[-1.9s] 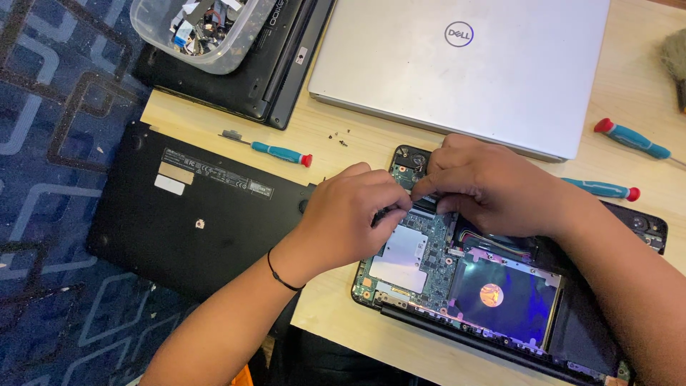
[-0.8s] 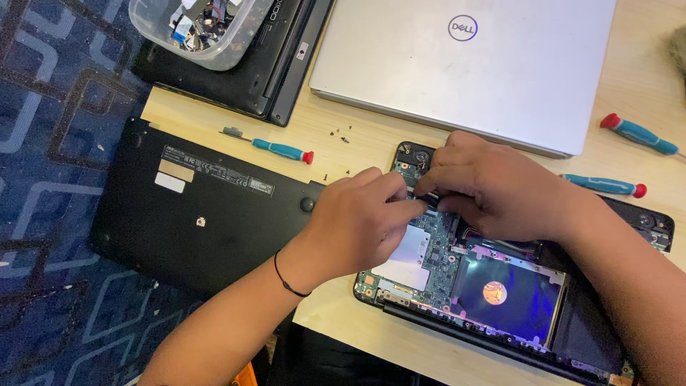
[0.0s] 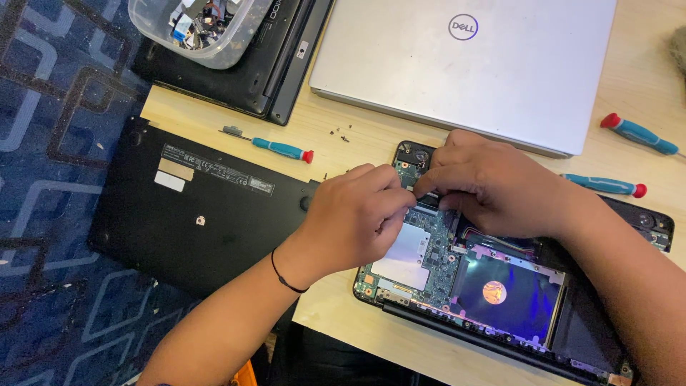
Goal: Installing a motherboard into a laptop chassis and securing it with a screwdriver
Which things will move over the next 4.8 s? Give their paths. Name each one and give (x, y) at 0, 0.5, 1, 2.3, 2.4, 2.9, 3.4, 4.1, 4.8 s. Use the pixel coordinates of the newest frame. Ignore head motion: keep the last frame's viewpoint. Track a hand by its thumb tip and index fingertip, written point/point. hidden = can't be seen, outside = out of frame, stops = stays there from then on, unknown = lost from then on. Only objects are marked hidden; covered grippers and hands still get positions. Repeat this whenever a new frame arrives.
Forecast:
left hand: (394, 209)/(405, 208) (393, 213)/(408, 215) (404, 221)/(421, 212) (404, 214)/(418, 203) (404, 211)/(415, 202) (405, 216)/(410, 205) (404, 212)/(409, 207) (389, 207)/(400, 184) (390, 209)/(407, 207)
right hand: (445, 198)/(414, 197) (458, 198)/(423, 208) (447, 204)/(423, 205) (434, 218)/(433, 215) (435, 217)/(433, 218) (436, 217)/(434, 212) (436, 214)/(436, 213) (427, 217)/(413, 209) (430, 216)/(426, 216)

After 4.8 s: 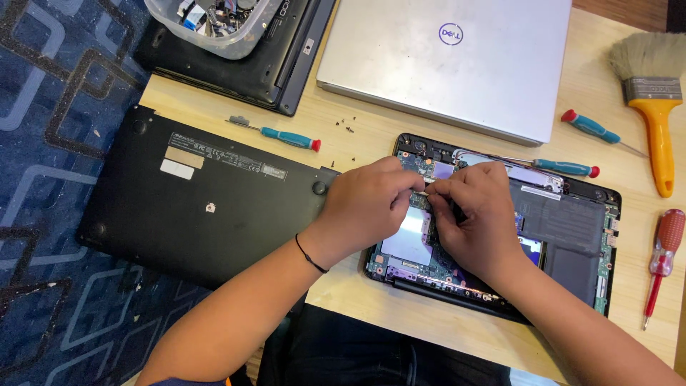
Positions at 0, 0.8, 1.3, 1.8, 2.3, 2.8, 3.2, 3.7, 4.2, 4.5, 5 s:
red-handled screwdriver: (660, 264) (660, 264) (660, 264) (660, 264) (665, 251) outside (650, 337) (646, 369) (625, 365) (568, 335) (547, 330)
tiny dark screw: hidden hidden hidden hidden hidden (440, 224) (454, 269) (453, 282) (463, 313) (461, 317) (458, 317)
left hand: (402, 189)/(416, 187) (413, 197)/(415, 191) (360, 125)/(370, 120) (339, 166)/(346, 165) (349, 157)/(350, 163) (431, 228)/(436, 221) (444, 268)/(451, 271) (444, 283)/(451, 264) (435, 283)/(449, 268) (427, 288)/(440, 286) (427, 290)/(436, 287)
right hand: (432, 196)/(430, 196) (486, 205)/(485, 203) unknown

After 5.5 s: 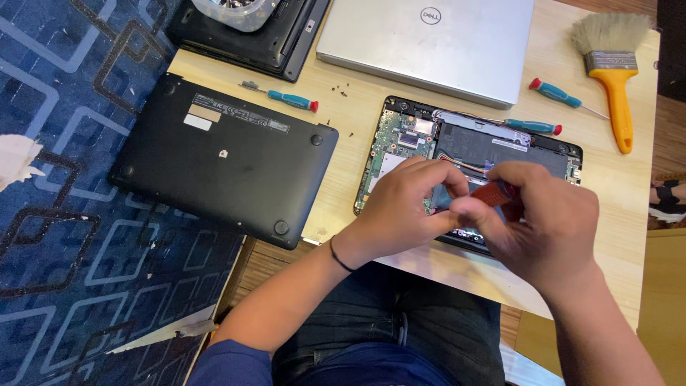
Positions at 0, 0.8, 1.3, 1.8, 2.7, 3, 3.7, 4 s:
red-handled screwdriver: (479, 198) hidden hidden hidden hidden hidden (451, 207) (479, 182)
left hand: (472, 218)/(460, 199) (466, 224)/(449, 202) (449, 208)/(454, 186) (464, 222)/(472, 157) (468, 219)/(474, 154) (452, 214)/(479, 162) (317, 93)/(334, 92) (323, 84)/(333, 84)
right hand: (457, 208)/(499, 177) (445, 218)/(465, 202) (441, 226)/(453, 190) (499, 213)/(466, 205) (450, 223)/(460, 200) (493, 226)/(450, 218) (463, 211)/(465, 202) (486, 188)/(481, 140)

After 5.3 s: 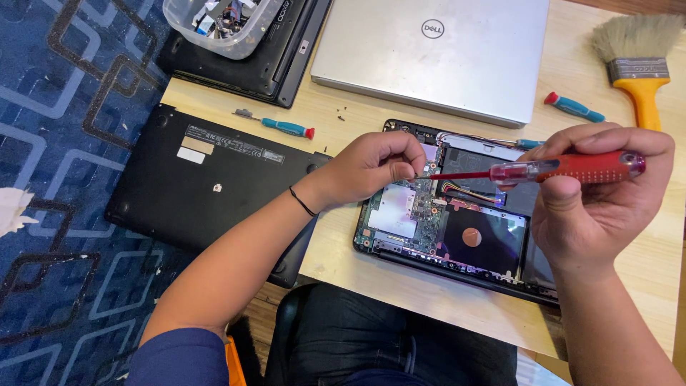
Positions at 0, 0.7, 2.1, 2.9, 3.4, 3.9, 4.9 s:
red-handled screwdriver: (531, 172) (530, 182) (521, 187) (523, 187) (500, 189) (495, 190) (471, 198)
tiny dark screw: (417, 177) (418, 183) (429, 201) (431, 201) (432, 208) (433, 208) hidden
left hand: (415, 171)/(418, 174) (413, 176)/(418, 180) (426, 210)/(425, 202) (424, 193)/(426, 196) (420, 193)/(425, 194) (421, 194)/(427, 194) (459, 207)/(451, 200)
right hand: (559, 186)/(600, 150) (557, 198)/(596, 165) (534, 190)/(569, 162) (533, 190)/(569, 164) (503, 189)/(525, 162) (492, 196)/(521, 163) (480, 212)/(472, 183)

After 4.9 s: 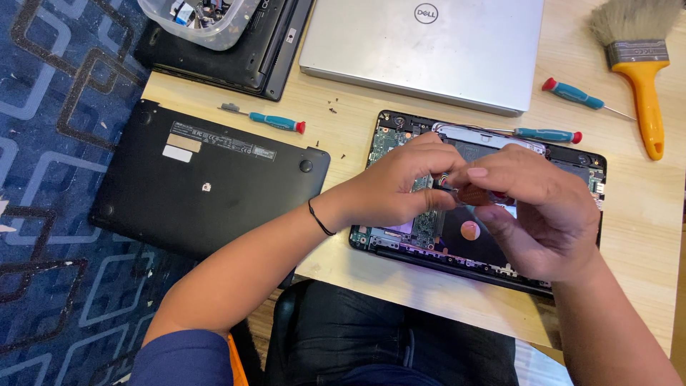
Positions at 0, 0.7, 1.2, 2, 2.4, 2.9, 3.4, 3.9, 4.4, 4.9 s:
red-handled screwdriver: (472, 194) (468, 197) (468, 202) (467, 193) (460, 202) (475, 194) (489, 185) (490, 182) (487, 177) (492, 170)
left hand: (459, 204)/(450, 196) (463, 206)/(462, 193) (463, 228)/(468, 183) (445, 160)/(465, 167) (330, 71)/(338, 71) (324, 95)/(334, 102) (330, 94)/(332, 99) (328, 89)/(327, 93) (343, 89)/(345, 86) (336, 97)/(340, 101)
right hand: (481, 209)/(472, 179) (475, 206)/(460, 185) (460, 211)/(464, 188) (446, 191)/(464, 182) (467, 214)/(455, 191) (449, 192)/(475, 177) (469, 182)/(498, 154) (469, 181)/(499, 146) (470, 182)/(509, 131) (477, 176)/(522, 118)

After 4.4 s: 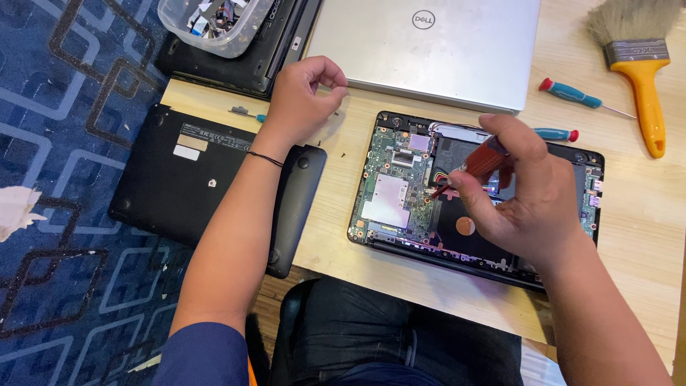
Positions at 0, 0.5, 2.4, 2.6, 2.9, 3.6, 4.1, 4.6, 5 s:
red-handled screwdriver: (472, 168) (477, 162) hidden (569, 121) (557, 130) (550, 184) (557, 184) (557, 177) (544, 177)
tiny dark screw: hidden (341, 101) (480, 132) (489, 129) (472, 137) (472, 180) (479, 181) (475, 174) (467, 175)
left hand: (342, 90)/(344, 88) (336, 99)/(341, 103) (478, 130)/(478, 117) (470, 126)/(472, 120) (386, 120)/(391, 111) (319, 107)/(326, 105) (311, 118)/(323, 125) stops
right hand: (457, 174)/(491, 124) (464, 169)/(503, 111) unknown

